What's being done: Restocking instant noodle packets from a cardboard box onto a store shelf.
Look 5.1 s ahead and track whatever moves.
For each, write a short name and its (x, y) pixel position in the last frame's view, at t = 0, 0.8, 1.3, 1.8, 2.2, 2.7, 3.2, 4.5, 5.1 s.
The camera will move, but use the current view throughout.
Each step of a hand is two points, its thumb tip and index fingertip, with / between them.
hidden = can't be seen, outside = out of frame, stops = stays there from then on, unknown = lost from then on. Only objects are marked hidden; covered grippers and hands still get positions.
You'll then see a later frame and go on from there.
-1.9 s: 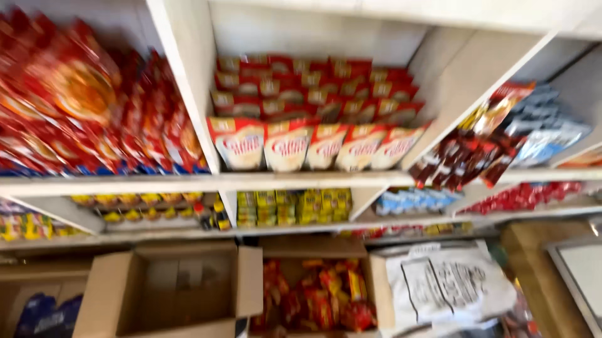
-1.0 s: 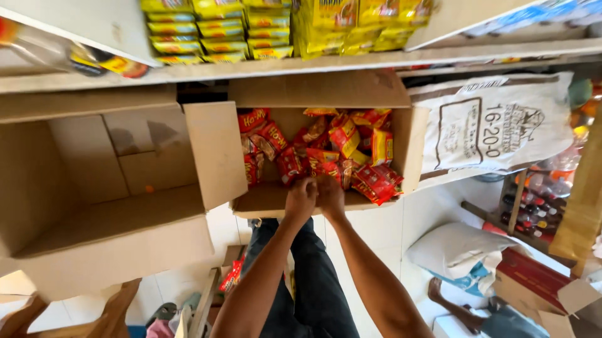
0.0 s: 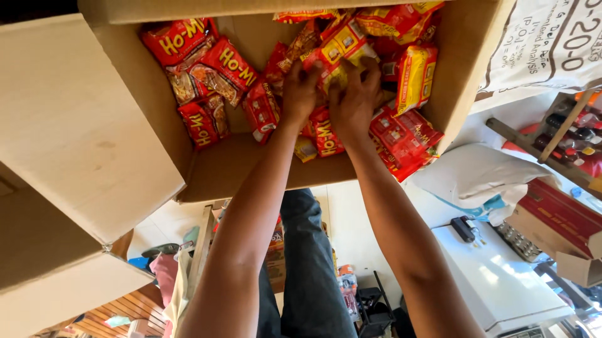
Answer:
red and yellow Ho-Mi noodle packet: (340, 54) (262, 193) (216, 250) outside outside hidden hidden hidden hidden
left hand: (322, 64)/(319, 66) (267, 188)/(279, 199) (211, 213)/(226, 220) (189, 247)/(216, 248) (124, 309)/(177, 313) unknown
right hand: (336, 83)/(346, 56) (277, 177)/(287, 167) (281, 198)/(279, 203) (259, 248)/(258, 242) (272, 285)/(247, 275) outside outside unknown

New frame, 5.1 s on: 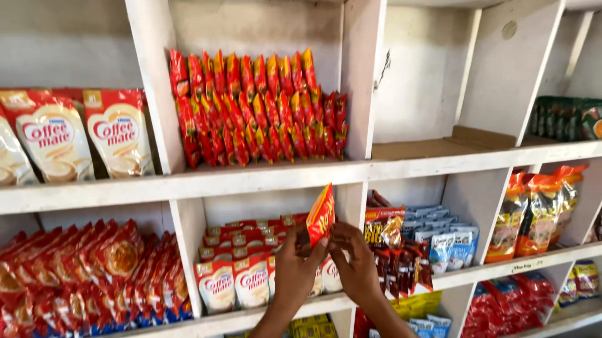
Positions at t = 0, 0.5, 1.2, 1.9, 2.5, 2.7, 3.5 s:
red and yellow Ho-Mi noodle packet: (321, 216) (328, 99) (324, 58) (319, 68) (322, 73) (322, 74) (328, 76)
left hand: (324, 241)/(314, 228) (333, 116)/(321, 109) (313, 72)/(319, 72) (308, 72)/(306, 81) (311, 77)/(307, 86) stops
right hand: (332, 245)/(333, 230) (339, 124)/(339, 113) (328, 70)/(332, 61) (319, 80)/(326, 77) (322, 77)/(322, 74) (326, 77)/(329, 78) (339, 78)/(340, 74)

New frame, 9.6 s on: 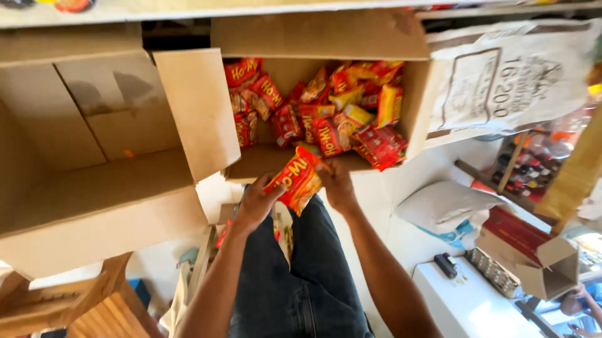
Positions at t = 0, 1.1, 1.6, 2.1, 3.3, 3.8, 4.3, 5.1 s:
red and yellow Ho-Mi noodle packet: (296, 180) (274, 266) (266, 305) (271, 301) (353, 25) hidden hidden hidden
left hand: (284, 186)/(281, 181) (222, 240)/(232, 250) (151, 300)/(193, 282) (152, 294)/(199, 281) unknown
right hand: (318, 166)/(317, 167) (328, 221)/(325, 223) (348, 236)/(332, 234) (360, 232)/(345, 236) (333, 106)/(356, 66) unknown

